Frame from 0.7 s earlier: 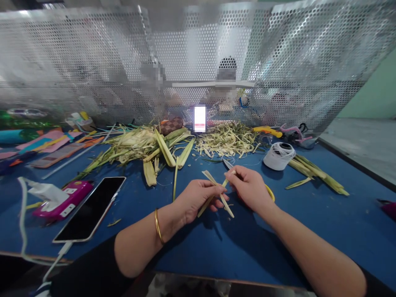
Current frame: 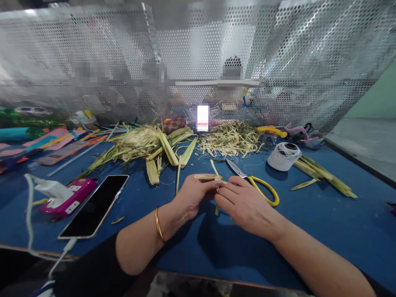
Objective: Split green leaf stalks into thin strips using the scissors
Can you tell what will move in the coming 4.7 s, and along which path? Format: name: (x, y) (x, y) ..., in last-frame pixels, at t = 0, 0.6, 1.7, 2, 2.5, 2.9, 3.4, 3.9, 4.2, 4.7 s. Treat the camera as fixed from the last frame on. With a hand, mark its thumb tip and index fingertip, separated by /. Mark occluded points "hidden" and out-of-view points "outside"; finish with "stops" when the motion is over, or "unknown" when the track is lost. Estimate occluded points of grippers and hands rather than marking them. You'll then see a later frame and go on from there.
left hand: (230, 185)/(226, 183) (223, 176)/(221, 175) (224, 177)/(227, 181) (221, 172)/(225, 178) (224, 176)/(229, 180) (220, 174)/(227, 176) (228, 179)/(228, 177) (225, 179)/(222, 184) (224, 181)/(225, 179) (226, 177)/(225, 183)
right hand: (219, 200)/(220, 207) (222, 182)/(227, 190) (229, 171)/(225, 172) (222, 183)/(223, 187) (225, 182)/(231, 191) (225, 181)/(221, 178) (226, 180)/(225, 174) (227, 179)/(228, 183) (229, 177)/(229, 182) (234, 176)/(228, 179)

